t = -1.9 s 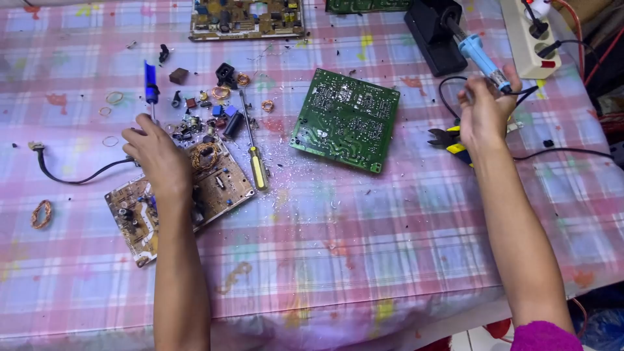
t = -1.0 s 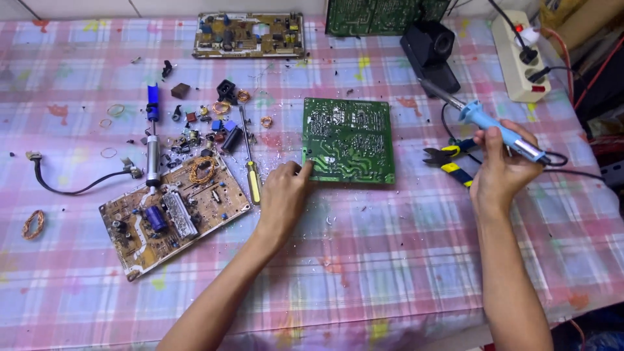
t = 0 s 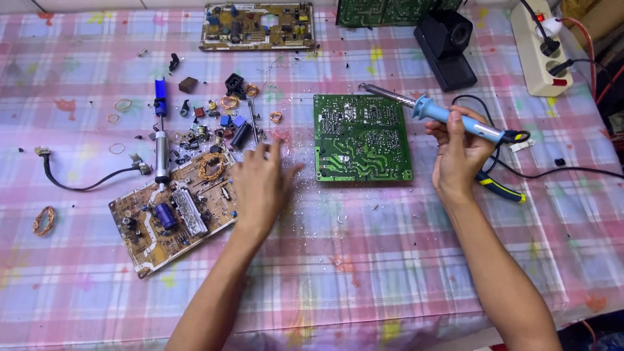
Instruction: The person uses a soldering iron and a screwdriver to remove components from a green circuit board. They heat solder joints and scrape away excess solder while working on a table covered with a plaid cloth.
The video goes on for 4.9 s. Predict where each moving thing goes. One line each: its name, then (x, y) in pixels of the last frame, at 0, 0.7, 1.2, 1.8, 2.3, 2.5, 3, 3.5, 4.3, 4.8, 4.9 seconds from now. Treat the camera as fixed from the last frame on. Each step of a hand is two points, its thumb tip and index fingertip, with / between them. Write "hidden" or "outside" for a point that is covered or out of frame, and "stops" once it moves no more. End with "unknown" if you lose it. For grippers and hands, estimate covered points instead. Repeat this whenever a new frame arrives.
yellow-handled screwdriver: (256, 139) (256, 139) (256, 139) (256, 139) (256, 139) (256, 139) (256, 139) (270, 162) (302, 106) (270, 69) (265, 67)
blue and silver desoldering pump: (161, 133) (180, 125) (182, 127) (182, 127) (189, 120) (186, 101) (212, 122) stops
left hand: (303, 168)/(281, 143) (189, 151)/(171, 146) (231, 139)/(233, 133) (248, 177)/(263, 164) (185, 150)/(178, 143) (187, 134)/(176, 115) (200, 153)/(197, 135) (253, 174)/(268, 171) (260, 112)/(246, 105) (248, 112)/(245, 110) (246, 116)/(243, 114)
right hand: (456, 111)/(456, 110) (465, 111)/(464, 110) (458, 113)/(454, 115) (462, 114)/(457, 115) (463, 113)/(459, 115) (466, 113)/(460, 114) (464, 113)/(460, 114) (470, 111)/(464, 113) (460, 113)/(455, 114) (451, 120)/(450, 118) (451, 119)/(451, 118)

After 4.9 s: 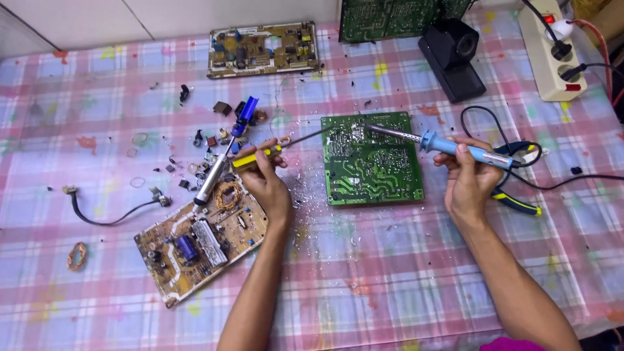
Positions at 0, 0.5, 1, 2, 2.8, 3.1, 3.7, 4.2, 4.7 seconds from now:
blue soldering iron: (434, 142) (442, 140) (440, 141) (440, 140) (441, 140) (434, 155) (439, 147) (439, 148) (432, 157)
yellow-handled screwdriver: (280, 147) (301, 153) (308, 156) (313, 157) (308, 158) (307, 158) (309, 157) (227, 159) (186, 175)
left hand: (259, 153)/(255, 151) (281, 158)/(278, 155) (289, 161)/(284, 157) (298, 161)/(290, 157) (294, 161)/(285, 155) (294, 161)/(285, 157) (294, 161)/(285, 157) (241, 150)/(225, 148) (217, 176)/(217, 168)
right hand: (462, 143)/(461, 140) (474, 135)/(469, 135) (469, 136)/(465, 135) (467, 135)/(462, 136) (465, 136)/(463, 135) (458, 156)/(455, 151) (465, 147)/(461, 144) (466, 147)/(461, 145) (459, 159)/(455, 153)

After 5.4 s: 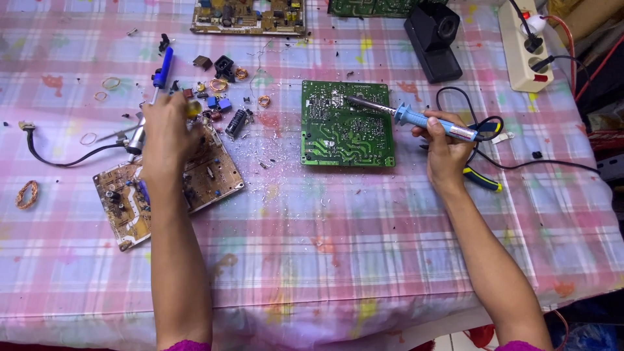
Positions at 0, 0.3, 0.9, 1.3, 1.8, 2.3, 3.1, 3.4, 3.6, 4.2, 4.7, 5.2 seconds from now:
yellow-handled screwdriver: (161, 121) (205, 123) (134, 94) (117, 84) (254, 50) (283, 86) (284, 99) (284, 99) (285, 100) stops
blue and silver desoldering pump: (151, 105) (152, 102) (144, 95) (120, 90) stops
brown circuit board with heatsink and purple capacitor: (169, 185) (167, 185) (133, 172) (129, 162) stops
left hand: (193, 127)/(192, 117) (230, 166)/(197, 134) (180, 120)/(112, 92) (163, 99)/(93, 87) (264, 39)/(264, 14) (265, 95)/(251, 92) (264, 105)/(250, 100) (265, 105)/(251, 100) (265, 105)/(251, 100) (267, 106)/(252, 100) (270, 107)/(255, 101) (274, 110)/(261, 104)

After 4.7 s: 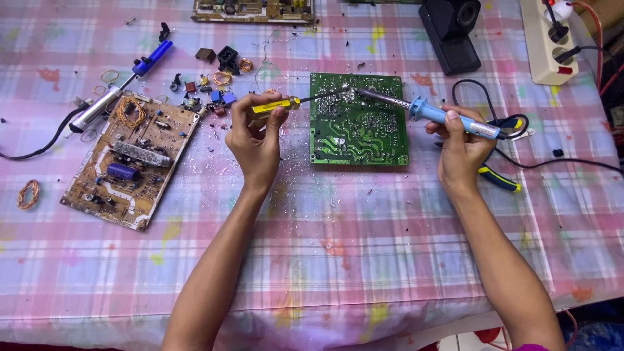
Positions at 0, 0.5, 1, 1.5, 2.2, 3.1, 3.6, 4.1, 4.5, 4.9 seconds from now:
left hand: (279, 107)/(264, 100) (284, 109)/(270, 104) (285, 110)/(271, 106) (285, 110)/(271, 105) (285, 110)/(271, 105) (289, 113)/(275, 107) (290, 114)/(278, 108) (288, 114)/(274, 108) (292, 115)/(278, 110) (293, 114)/(279, 109)
right hand: (450, 110)/(447, 108) (451, 110)/(448, 108) (451, 110)/(448, 108) (451, 112)/(448, 110) (455, 110)/(452, 108) (455, 109)/(452, 108) (453, 108)/(450, 107) (463, 107)/(460, 107) (458, 107)/(454, 106) (457, 110)/(453, 108)

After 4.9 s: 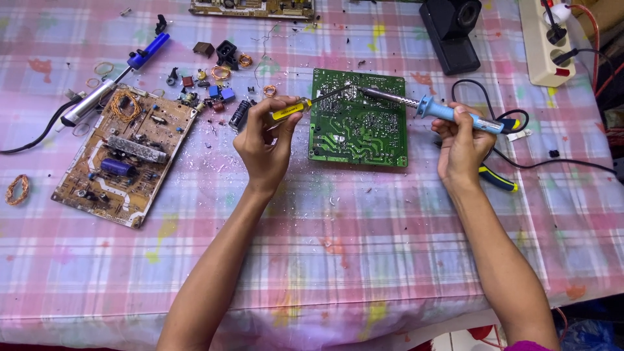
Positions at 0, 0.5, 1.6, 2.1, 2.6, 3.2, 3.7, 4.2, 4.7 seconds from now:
blue soldering iron: (431, 108) (430, 107) (429, 107) (470, 110) (469, 114) (468, 105) (411, 103) (411, 103) (416, 105)
yellow-handled screwdriver: (310, 102) (310, 103) (286, 98) (258, 91) (252, 104) (224, 92) (259, 100) stops
square green circuit board: (359, 117) (359, 117) (359, 117) (359, 117) (352, 120) (340, 124) stops
left hand: (295, 111)/(281, 105) (296, 112)/(281, 107) (263, 99)/(248, 98) (233, 89)/(219, 87) (220, 92)/(209, 86) (185, 95)/(171, 89) (226, 97)/(215, 92) stops
right hand: (458, 108)/(454, 107) (459, 107)/(454, 106) (458, 106)/(455, 106) (509, 104)/(499, 111) (511, 112)/(501, 115) (509, 104)/(500, 110) (441, 97)/(436, 101) (440, 99)/(435, 102) (444, 99)/(440, 103)

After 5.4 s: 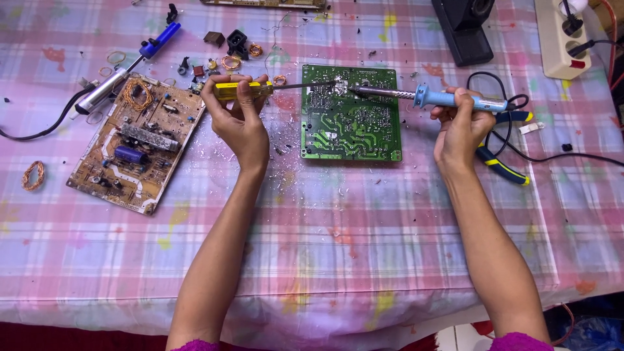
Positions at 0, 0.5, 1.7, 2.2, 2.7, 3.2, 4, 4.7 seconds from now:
blue soldering iron: (427, 97) (425, 96) (424, 95) (420, 96) (426, 93) (426, 94) (409, 108) (420, 97)
yellow-handled screwdriver: (272, 88) (271, 88) (271, 88) (272, 88) (270, 88) (271, 88) (288, 90) (310, 93)
left hand: (244, 82)/(230, 77) (243, 83)/(230, 78) (243, 83)/(230, 78) (243, 82)/(230, 77) (242, 82)/(231, 77) (243, 83)/(230, 79) (265, 88)/(250, 81) (300, 100)/(287, 91)
right hand: (460, 88)/(452, 91) (459, 88)/(452, 92) (456, 87)/(452, 88) (451, 87)/(447, 89) (458, 86)/(452, 90) (455, 86)/(451, 92) (426, 113)/(427, 112) (454, 94)/(447, 98)

